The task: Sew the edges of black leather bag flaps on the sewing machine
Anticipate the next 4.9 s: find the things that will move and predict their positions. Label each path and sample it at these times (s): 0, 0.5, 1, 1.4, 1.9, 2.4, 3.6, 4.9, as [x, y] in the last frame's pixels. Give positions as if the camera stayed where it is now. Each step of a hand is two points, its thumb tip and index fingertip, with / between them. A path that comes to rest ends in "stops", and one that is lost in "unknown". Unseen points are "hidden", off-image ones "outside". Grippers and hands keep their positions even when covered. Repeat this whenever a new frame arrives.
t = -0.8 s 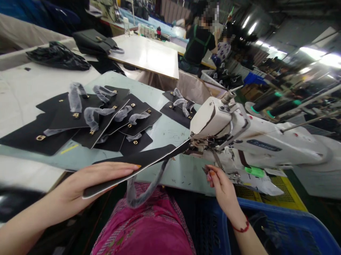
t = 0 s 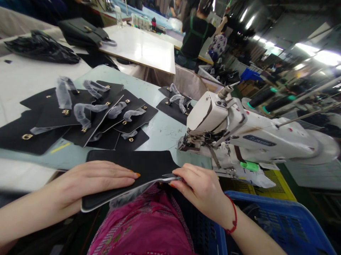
black leather flap with wrapped handle: [131, 176] [138, 172] [138, 172] [139, 172] [144, 163] [141, 151] hidden [173, 129]
pink thread snips: [173, 178] [174, 176] [174, 176] [175, 177] [193, 165] [209, 166] [191, 168] [194, 166]
left hand: [108, 196]/[135, 181] [115, 191]/[141, 179] [118, 191]/[142, 178] [119, 188]/[143, 177] [118, 171]/[135, 161] [105, 150]/[108, 146] unknown
right hand: [172, 183]/[174, 176] [173, 180]/[173, 175] [174, 180]/[174, 176] [176, 178]/[176, 178] [186, 167]/[185, 157] [206, 168]/[205, 164] [190, 168]/[189, 164] [177, 179]/[175, 174]

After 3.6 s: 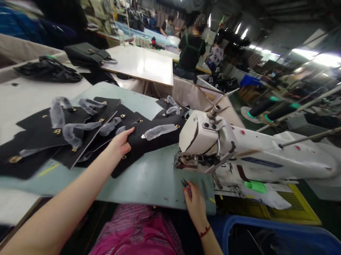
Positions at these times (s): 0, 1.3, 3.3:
black leather flap with wrapped handle: [134, 122] [133, 130] [145, 198]
right hand: [186, 189]/[186, 183] [171, 204]/[170, 197] [184, 202]/[175, 189]

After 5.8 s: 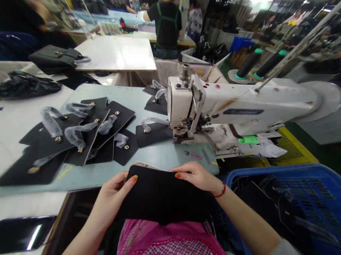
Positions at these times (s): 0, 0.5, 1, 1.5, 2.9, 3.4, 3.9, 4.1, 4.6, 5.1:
black leather flap with wrapped handle: [164, 195] [162, 191] [157, 186] [155, 185] [153, 184] [154, 185] [155, 183] [151, 180] [153, 190] [147, 201]
left hand: [136, 178]/[137, 176] [140, 180]/[140, 176] [142, 184]/[144, 178] [144, 185]/[146, 181] [150, 186]/[152, 187] [150, 183]/[151, 182] [141, 183]/[147, 186] [125, 183]/[131, 182] [169, 219]/[173, 210] [152, 216]/[156, 207]
right hand: [176, 175]/[168, 171] [171, 178]/[163, 174] [164, 176]/[155, 173] [161, 175]/[153, 173] [152, 176]/[145, 175] [152, 176]/[144, 178] [157, 174]/[156, 180] [167, 170]/[167, 174] [175, 201]/[165, 198] [156, 222]/[153, 228]

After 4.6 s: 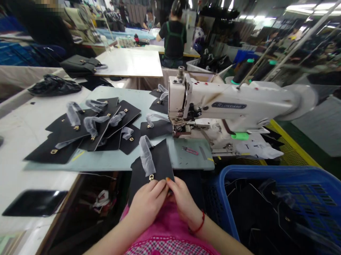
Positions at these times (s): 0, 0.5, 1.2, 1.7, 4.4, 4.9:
black leather flap with wrapped handle: [152, 169] [146, 178] [161, 117] [163, 117] hidden hidden
left hand: [163, 193]/[168, 187] [149, 192]/[153, 188] [167, 129]/[167, 131] [168, 126]/[168, 126] unknown
right hand: [169, 178]/[161, 178] [152, 189]/[149, 197] [172, 134]/[169, 143] [174, 130]/[170, 137] unknown

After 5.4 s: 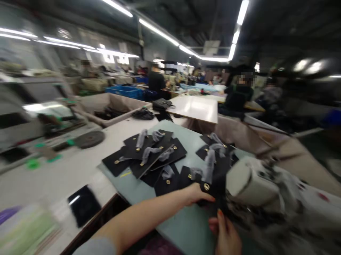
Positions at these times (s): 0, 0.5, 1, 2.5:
black leather flap with wrapped handle: [220, 174] [204, 182] [203, 183] [204, 176]
left hand: [219, 202]/[216, 197] [214, 202]/[211, 201] [215, 202]/[212, 201] [212, 200]/[208, 199]
right hand: [220, 214]/[210, 224] [222, 215]/[210, 221] [222, 212]/[210, 219] [218, 207]/[209, 213]

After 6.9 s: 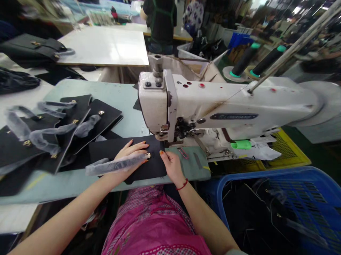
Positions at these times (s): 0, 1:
right hand: [161, 152]/[166, 162] [161, 144]/[166, 155]

